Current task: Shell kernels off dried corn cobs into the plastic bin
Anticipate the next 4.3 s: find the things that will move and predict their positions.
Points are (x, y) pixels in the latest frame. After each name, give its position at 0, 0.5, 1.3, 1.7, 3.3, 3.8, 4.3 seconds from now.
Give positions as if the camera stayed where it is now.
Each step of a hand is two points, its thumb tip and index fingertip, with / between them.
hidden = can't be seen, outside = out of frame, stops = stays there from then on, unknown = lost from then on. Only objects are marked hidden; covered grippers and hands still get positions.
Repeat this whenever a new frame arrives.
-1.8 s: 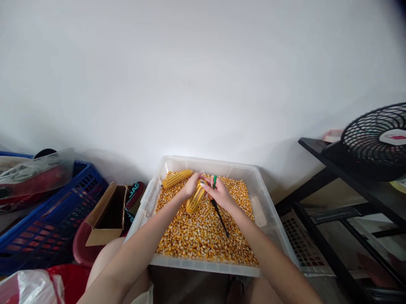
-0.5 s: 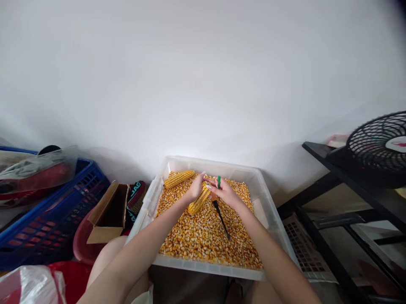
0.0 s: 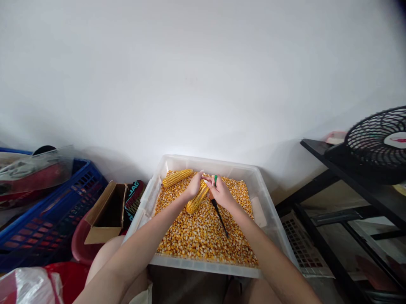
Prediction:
dried yellow corn cob: (199, 198) (191, 192) (188, 190) (188, 191) (190, 192) hidden hidden
small green-handled tool: (215, 180) (214, 186) (200, 194) (200, 194) (199, 201) (196, 200) (202, 195)
left hand: (202, 171)/(208, 179) (190, 167)/(197, 175) (186, 169)/(192, 174) stops
right hand: (208, 182)/(213, 185) (217, 175)/(210, 182) (195, 195)/(193, 195) (196, 195)/(194, 196) (194, 198)/(194, 204) (193, 198)/(194, 204) (198, 194)/(198, 200)

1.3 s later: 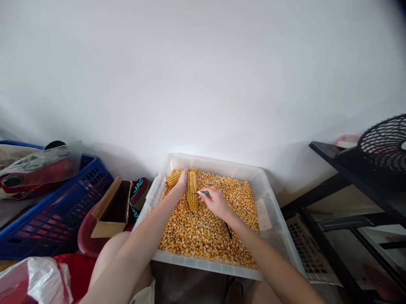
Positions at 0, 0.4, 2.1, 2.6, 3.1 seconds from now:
right hand: (200, 194)/(198, 194) (201, 194)/(199, 195) (199, 197)/(199, 203) (198, 197)/(199, 203) (203, 193)/(203, 199)

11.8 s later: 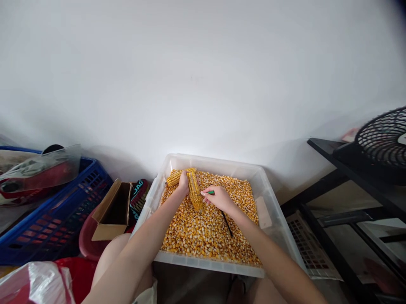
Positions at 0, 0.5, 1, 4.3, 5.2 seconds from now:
right hand: (202, 193)/(201, 195) (204, 199)/(207, 205) (206, 209)/(201, 212) (206, 199)/(206, 205) (205, 198)/(204, 203)

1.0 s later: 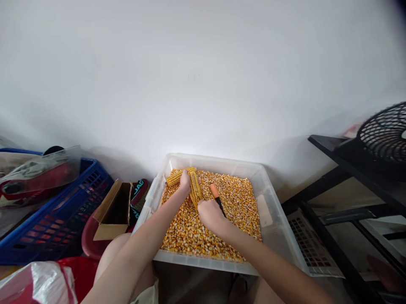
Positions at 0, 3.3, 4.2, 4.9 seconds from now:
left hand: (188, 170)/(193, 171) (195, 171)/(197, 173) (203, 167)/(202, 176) (200, 167)/(201, 175)
right hand: (206, 209)/(202, 211) (206, 199)/(206, 204) stops

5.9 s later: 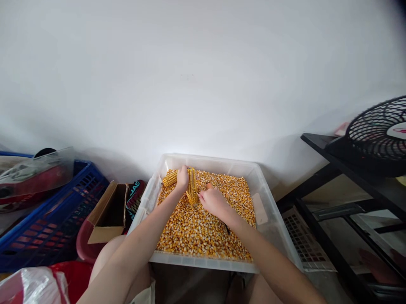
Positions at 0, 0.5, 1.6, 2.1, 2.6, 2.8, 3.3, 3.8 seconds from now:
small green-handled tool: (200, 195) (199, 196) hidden (206, 194) (208, 185) (206, 186) stops
right hand: (201, 195)/(202, 200) (201, 198)/(201, 203) (201, 198)/(200, 202) (200, 193)/(202, 198) (200, 184)/(203, 189) (197, 188)/(196, 185) stops

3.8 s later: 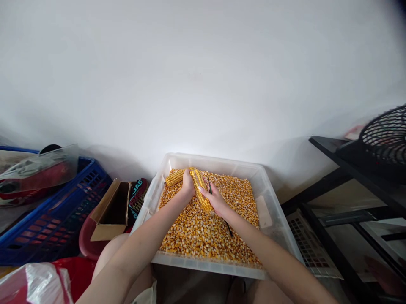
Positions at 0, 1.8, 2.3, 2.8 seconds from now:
dried yellow corn cob: (201, 191) hidden hidden (192, 188)
small green-handled tool: (210, 188) (200, 199) stops
right hand: (200, 188)/(200, 183) (201, 201)/(201, 206) stops

